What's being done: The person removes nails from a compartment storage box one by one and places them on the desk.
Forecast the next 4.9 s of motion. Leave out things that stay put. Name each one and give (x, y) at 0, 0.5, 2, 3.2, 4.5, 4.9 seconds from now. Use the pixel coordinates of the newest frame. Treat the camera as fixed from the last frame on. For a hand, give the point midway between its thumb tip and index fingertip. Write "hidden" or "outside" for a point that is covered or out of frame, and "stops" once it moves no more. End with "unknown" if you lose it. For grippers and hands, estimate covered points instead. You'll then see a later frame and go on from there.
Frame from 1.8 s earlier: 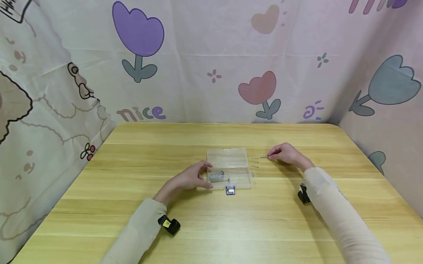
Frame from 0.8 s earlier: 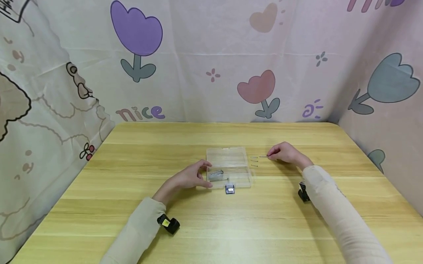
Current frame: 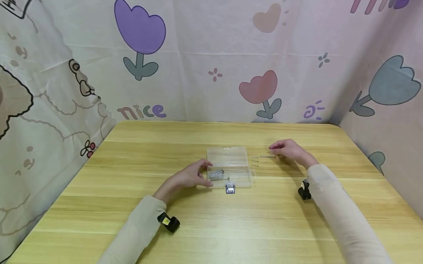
right hand: (267, 151) (250, 154) (218, 181) (215, 182) (216, 180) (217, 171)

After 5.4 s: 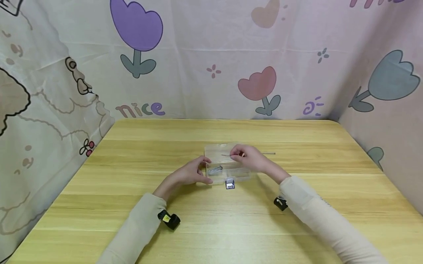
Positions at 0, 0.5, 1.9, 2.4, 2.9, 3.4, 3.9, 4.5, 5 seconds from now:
long silver nail: (229, 155) (246, 154) (268, 158) stops
right hand: (227, 158) (245, 155) (267, 160) (266, 159) (266, 159) (267, 159) (269, 158) (269, 154) (249, 158)

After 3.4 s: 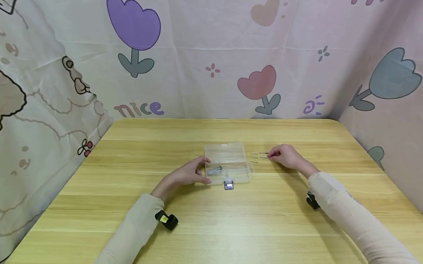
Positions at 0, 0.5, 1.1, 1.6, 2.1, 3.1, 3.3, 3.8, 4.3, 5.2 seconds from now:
right hand: (266, 159) (269, 158) (269, 153) (248, 158) (230, 164) (209, 169) stops

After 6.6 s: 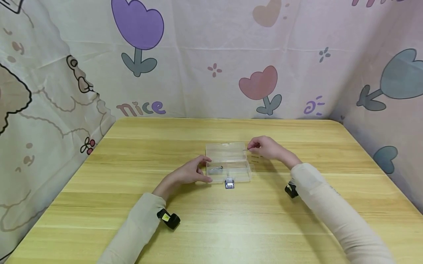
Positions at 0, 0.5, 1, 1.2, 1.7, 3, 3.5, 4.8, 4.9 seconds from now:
long silver nail: (247, 150) (262, 146) (276, 147) (280, 149) (284, 153) stops
right hand: (246, 150) (261, 147) (275, 149) (279, 151) (282, 154) (284, 150) (277, 147) (216, 165) (213, 166)

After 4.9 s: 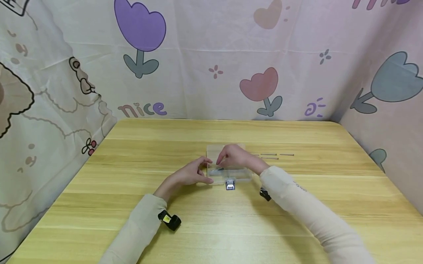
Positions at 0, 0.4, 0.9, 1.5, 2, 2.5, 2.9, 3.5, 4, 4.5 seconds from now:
long silver nail: hidden hidden hidden hidden hidden (217, 163) (217, 157) (230, 156) (244, 153) (255, 152)
right hand: (215, 167) (210, 170) (210, 170) (211, 171) (211, 170) (212, 165) (213, 157) (226, 158) (240, 155) (252, 153)

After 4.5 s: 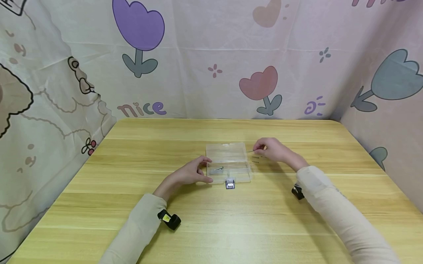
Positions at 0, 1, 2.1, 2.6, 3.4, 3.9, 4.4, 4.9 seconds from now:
long silver nail: (254, 151) (280, 154) (288, 158) stops
right hand: (252, 152) (278, 156) (286, 159) (286, 159) (286, 160) (287, 159) (277, 153) (250, 158)

